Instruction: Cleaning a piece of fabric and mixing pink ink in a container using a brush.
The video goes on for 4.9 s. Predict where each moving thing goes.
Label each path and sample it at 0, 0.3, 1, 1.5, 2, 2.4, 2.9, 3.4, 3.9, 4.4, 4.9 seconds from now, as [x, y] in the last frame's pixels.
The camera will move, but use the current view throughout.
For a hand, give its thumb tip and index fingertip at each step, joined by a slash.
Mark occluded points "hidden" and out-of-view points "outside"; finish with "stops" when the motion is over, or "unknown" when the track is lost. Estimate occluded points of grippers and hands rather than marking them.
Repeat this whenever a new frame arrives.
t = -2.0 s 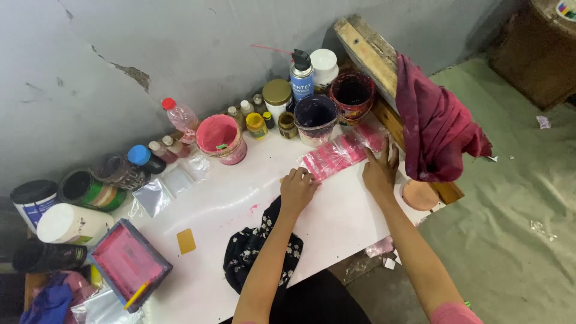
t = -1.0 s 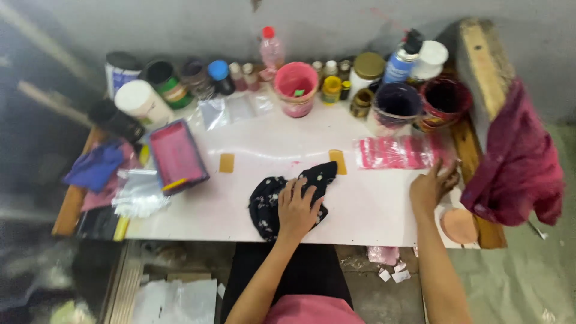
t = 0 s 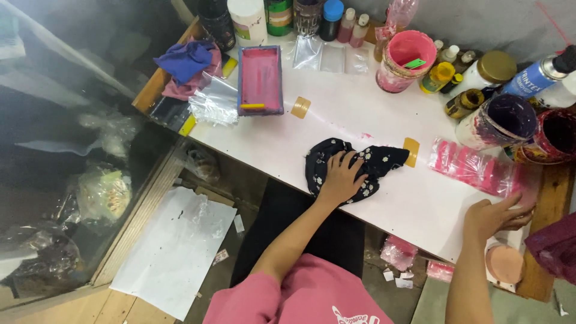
black floral cloth: [349, 169] [350, 169] [345, 162] [345, 161] [312, 147] [362, 142] [324, 144] [374, 170] [341, 164] [326, 166] [376, 166]
left hand: [366, 175]/[362, 160] [365, 174]/[363, 157] [333, 164]/[336, 156] [326, 158]/[329, 150] [316, 146]/[314, 133] [359, 125]/[362, 107] [324, 138]/[324, 117] [378, 174]/[388, 153] [319, 124]/[322, 118] [312, 122]/[315, 119] [321, 127]/[324, 123]
right hand: [494, 207]/[520, 194] [482, 206]/[508, 191] [344, 163]/[367, 156] [370, 138]/[394, 136] [314, 130]/[322, 121] [371, 144]/[397, 141] [340, 147]/[343, 133] [394, 147]/[414, 142] [340, 141]/[343, 133] [319, 138]/[322, 127] [377, 150]/[397, 145]

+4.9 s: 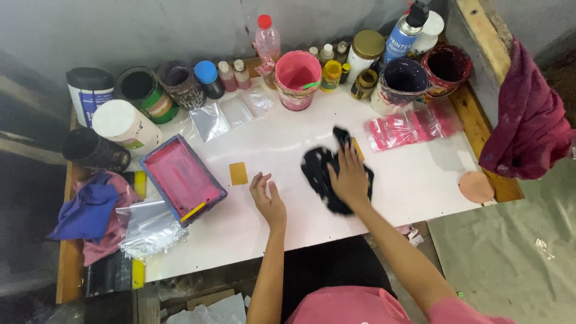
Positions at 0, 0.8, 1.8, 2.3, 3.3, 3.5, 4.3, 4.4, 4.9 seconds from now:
black floral cloth: [336, 176] [341, 174] [289, 169] [333, 186] [254, 189] [255, 194] [271, 194] [299, 172] [334, 147]
left hand: [270, 182]/[269, 176] [270, 182]/[270, 176] [267, 183]/[264, 176] [265, 184]/[265, 178] [269, 221]/[271, 214] [261, 221]/[264, 216] [271, 202]/[269, 195] [278, 194]/[274, 186] [289, 189]/[279, 176]
right hand: [329, 166]/[340, 149] [331, 156]/[345, 139] [263, 154]/[265, 138] [314, 171]/[317, 155] [227, 180]/[220, 167] [234, 202]/[223, 178] [250, 181]/[243, 167] [288, 153]/[288, 137] [331, 130]/[341, 116]

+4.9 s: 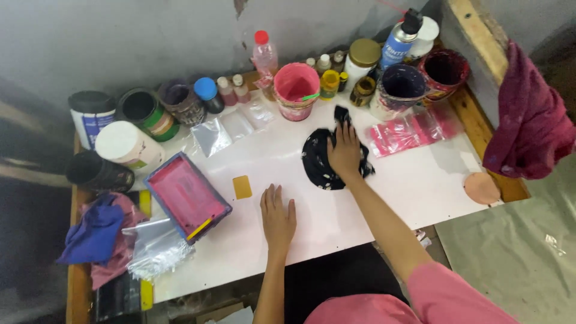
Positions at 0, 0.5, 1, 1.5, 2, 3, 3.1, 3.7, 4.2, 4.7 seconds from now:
black floral cloth: [333, 155] [299, 177] [297, 168] [300, 169] [313, 225] [329, 152] [329, 152] [358, 193] [310, 188] [282, 190]
left hand: [291, 201]/[280, 188] [285, 199]/[270, 187] [277, 199]/[264, 189] [279, 199]/[269, 190] [285, 203]/[276, 196] [293, 199]/[277, 188] [293, 199]/[278, 187] [290, 203]/[283, 192] [279, 204]/[266, 192] [276, 202]/[261, 190]
right hand: [329, 138]/[338, 124] [271, 166]/[271, 147] [273, 161]/[271, 152] [293, 157]/[290, 147] [300, 225]/[291, 211] [310, 131]/[318, 116] [311, 134]/[319, 120] [336, 169]/[332, 156] [289, 170]/[284, 159] [256, 196]/[240, 183]

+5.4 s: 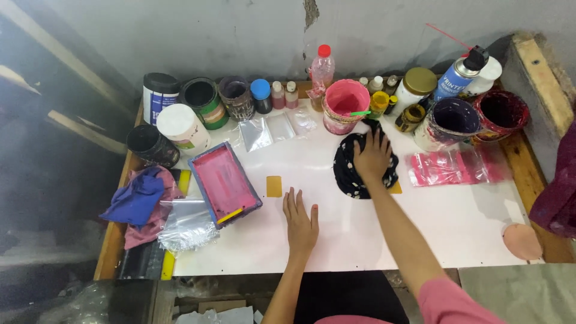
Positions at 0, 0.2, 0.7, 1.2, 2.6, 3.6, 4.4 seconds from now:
black floral cloth: [364, 162] [350, 193] [435, 234] [340, 250] [321, 185] [345, 229] [335, 206]
left hand: [315, 204]/[302, 192] [318, 205]/[303, 192] [321, 210]/[307, 196] [304, 208]/[303, 197] [293, 207]/[272, 197] [299, 201]/[312, 186] [302, 186]/[310, 189]
right hand: [356, 142]/[369, 131] [333, 180]/[342, 166] [416, 212]/[418, 207] [316, 243]/[307, 231] [292, 173]/[293, 156] [326, 211]/[323, 195] [350, 204]/[320, 190]

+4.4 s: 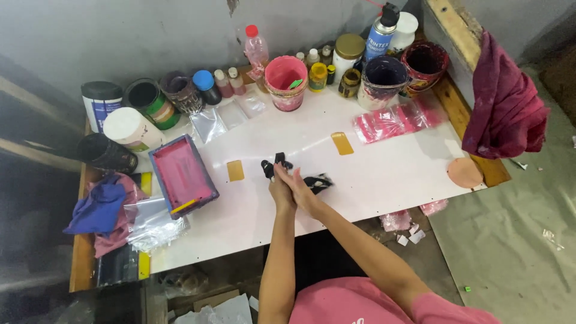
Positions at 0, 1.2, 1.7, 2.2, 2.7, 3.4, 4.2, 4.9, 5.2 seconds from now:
black floral cloth: [295, 177] [326, 171] [377, 165] [352, 192] [268, 185] [277, 168] [385, 170] [379, 171] [379, 171]
pink ink container: [286, 83] [286, 83] [286, 83] [286, 83] [286, 83] [286, 83] [295, 79] [298, 166] [293, 166]
green-handled mixing tool: [294, 85] [294, 85] [294, 85] [294, 85] [294, 85] [294, 85] [301, 84] [298, 201] [312, 185]
left hand: [265, 166]/[274, 169] [315, 204]/[321, 186] [289, 186]/[295, 185] [274, 190]/[285, 188] [259, 196]/[248, 187] [265, 187]/[256, 176] [315, 90]/[288, 76] [308, 182]/[275, 155] [299, 177]/[269, 156]
right hand: [299, 167]/[275, 163] [327, 168]/[331, 166] [361, 158]/[386, 150] [349, 194]/[344, 187] [261, 188]/[257, 184] [268, 173]/[263, 162] [388, 169]/[384, 161] [293, 218]/[287, 205] [310, 190]/[302, 182]

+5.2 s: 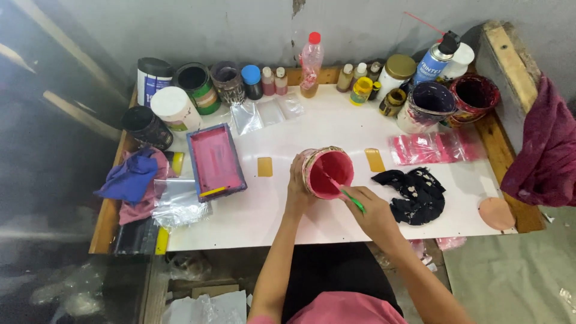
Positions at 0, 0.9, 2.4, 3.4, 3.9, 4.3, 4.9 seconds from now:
green-handled mixing tool: [347, 193] [336, 208] [355, 194] [353, 194] [362, 192] stops
left hand: [330, 184]/[306, 158] [332, 191]/[307, 157] [329, 184]/[303, 157] [333, 190]/[317, 165] [329, 181]/[311, 161] [328, 180]/[305, 160] [333, 189]/[311, 162]
right hand: [342, 198]/[336, 189] [335, 217]/[330, 208] [357, 201]/[354, 194] [351, 192]/[346, 190] [369, 188]/[366, 188] [371, 193]/[363, 188] [359, 194]/[358, 190]

